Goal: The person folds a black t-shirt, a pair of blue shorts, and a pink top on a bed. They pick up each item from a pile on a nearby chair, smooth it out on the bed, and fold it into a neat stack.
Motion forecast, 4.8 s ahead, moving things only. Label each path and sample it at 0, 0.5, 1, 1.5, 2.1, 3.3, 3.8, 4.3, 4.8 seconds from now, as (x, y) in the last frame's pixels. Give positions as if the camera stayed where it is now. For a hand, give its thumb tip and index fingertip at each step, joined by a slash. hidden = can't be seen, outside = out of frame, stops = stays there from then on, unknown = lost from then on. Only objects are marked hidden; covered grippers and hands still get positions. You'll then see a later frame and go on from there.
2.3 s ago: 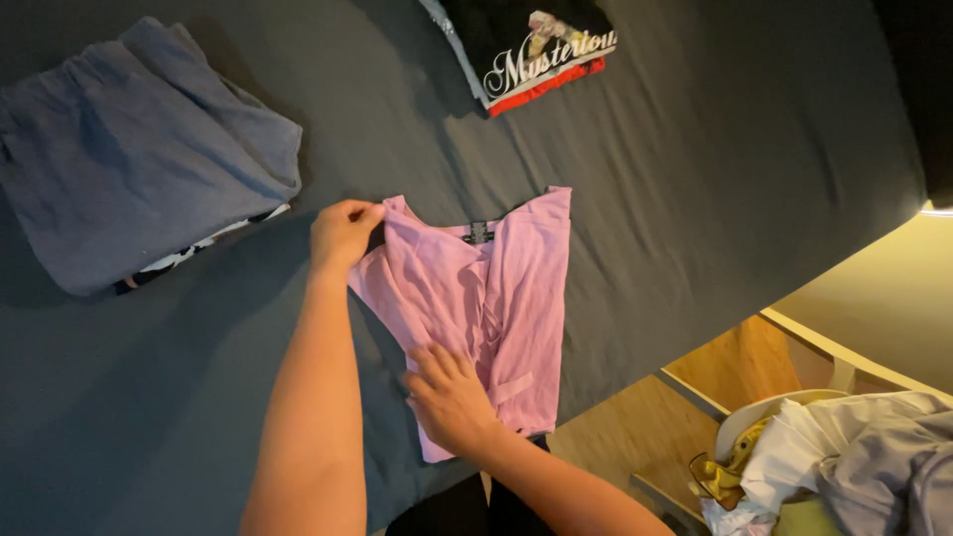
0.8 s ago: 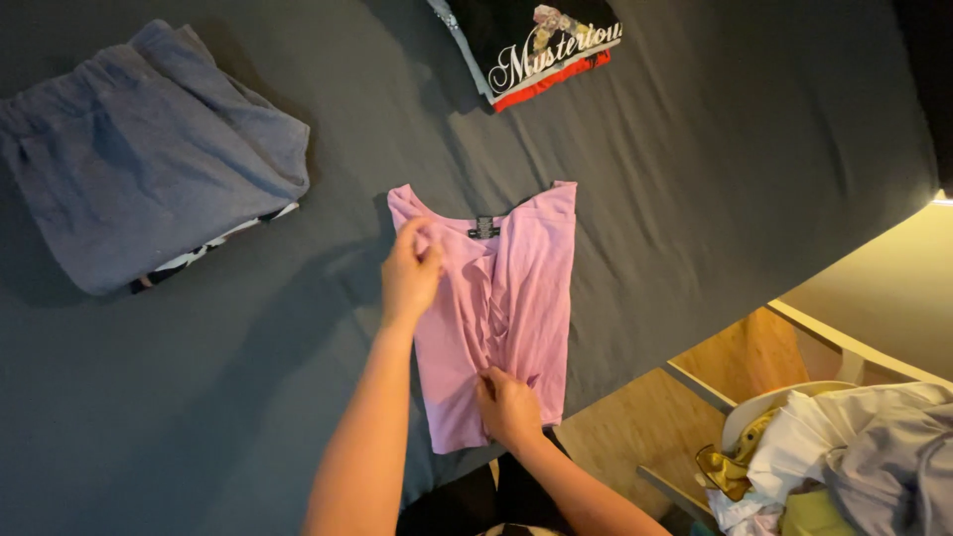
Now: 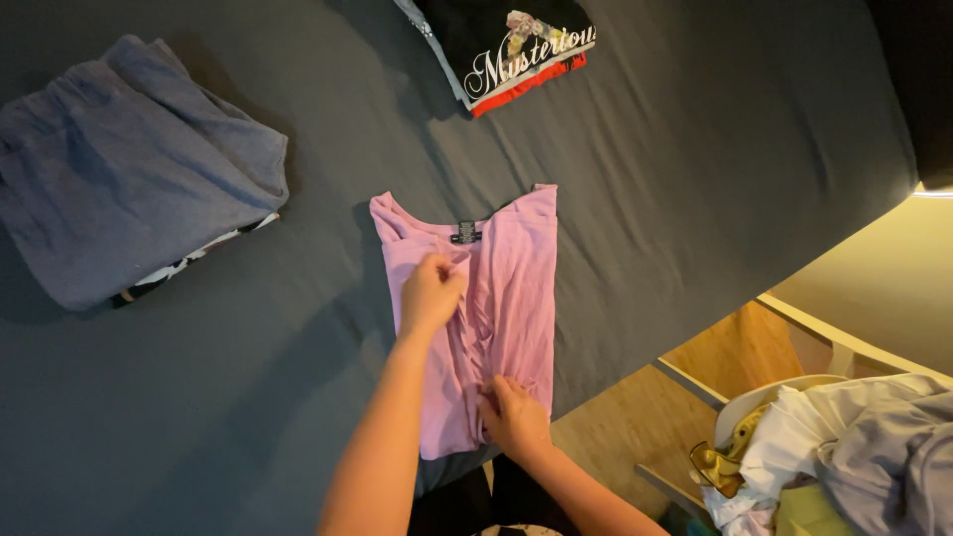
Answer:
pink top: (474, 325) (478, 324) (472, 324) (479, 325) (484, 328) (479, 330) (484, 327) (493, 334) (487, 327)
left hand: (456, 277)/(450, 273) (441, 289)/(440, 272) (514, 300)/(492, 295) (541, 309)/(534, 264) (549, 283)/(530, 267) (430, 344)/(421, 343) (428, 280)/(415, 291) (518, 313)/(511, 293) (436, 423)/(446, 400)
right hand: (483, 403)/(492, 393) (504, 321)/(506, 314) (533, 236)/(519, 221) (560, 260)/(565, 250) (556, 252)/(569, 245) (514, 428)/(501, 411) (485, 338)/(468, 298) (516, 358)/(501, 328) (544, 432)/(524, 400)

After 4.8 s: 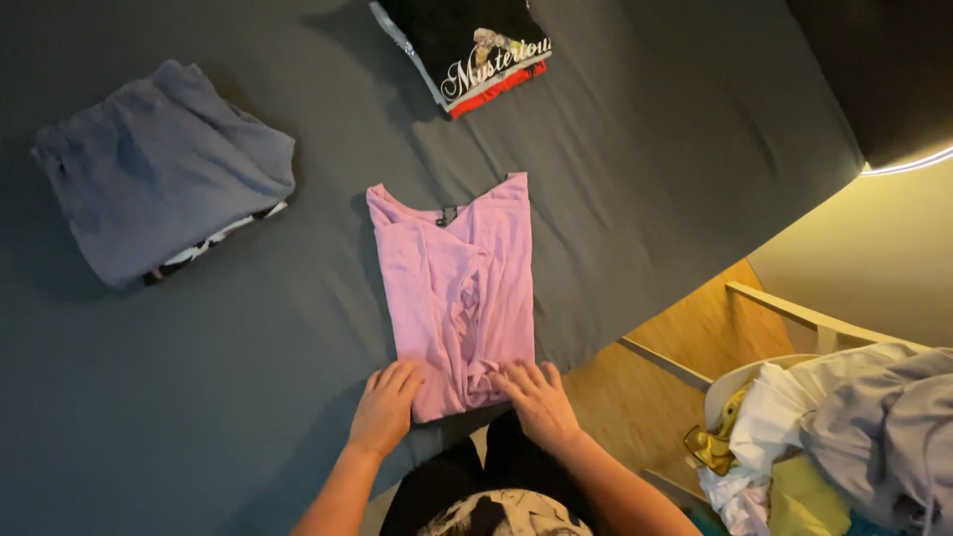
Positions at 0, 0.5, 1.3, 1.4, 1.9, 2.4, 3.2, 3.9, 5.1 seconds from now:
pink top: (459, 304) (458, 304) (437, 233) (434, 234) (436, 237) (436, 245) (436, 243) (432, 221) (411, 226)
left hand: (414, 394)/(422, 372) (412, 402)/(432, 386) (382, 232)/(372, 233) (389, 236)/(377, 236) (391, 244)/(381, 243) (405, 304)/(401, 287) (379, 247)/(372, 253) (368, 216)/(360, 214) (453, 245)/(440, 226)
right hand: (516, 400)/(496, 369) (531, 395)/(500, 369) (481, 208)/(501, 186) (479, 218)/(501, 183) (477, 222)/(489, 219) (475, 288)/(479, 274) (480, 219)/(487, 217) (489, 188)/(491, 181) (500, 240)/(482, 232)

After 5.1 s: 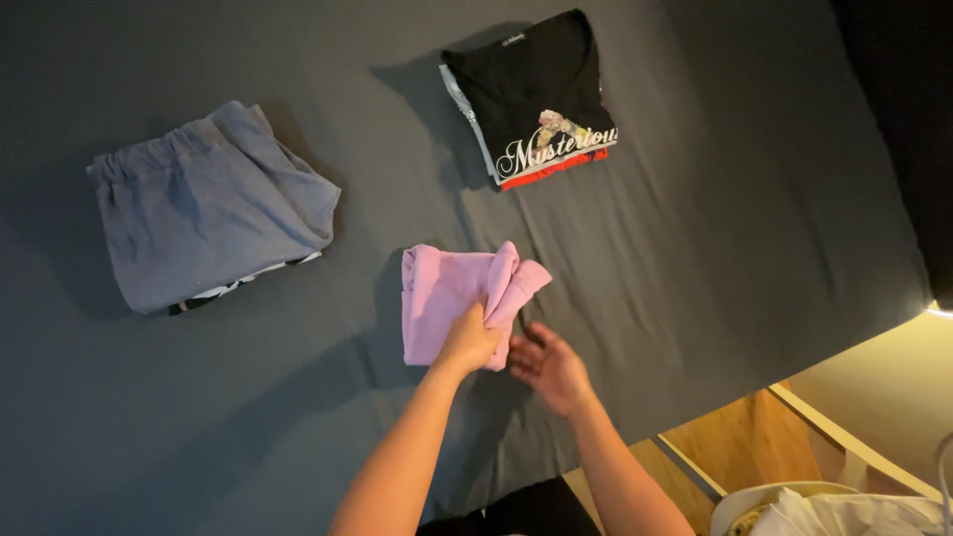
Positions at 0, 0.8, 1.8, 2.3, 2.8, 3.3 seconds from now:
pink top: (462, 304) (491, 362) (344, 382) (56, 215) (110, 221) (118, 217)
left hand: (501, 333)/(490, 306) (426, 395)/(411, 392) (259, 404)/(272, 382) outside (26, 282)/outside (119, 224)/(84, 185)
right hand: (550, 334)/(532, 321) (554, 375)/(567, 357) (427, 376)/(429, 335) (172, 220)/(189, 185) (232, 236)/(252, 201) (143, 231)/(134, 182)

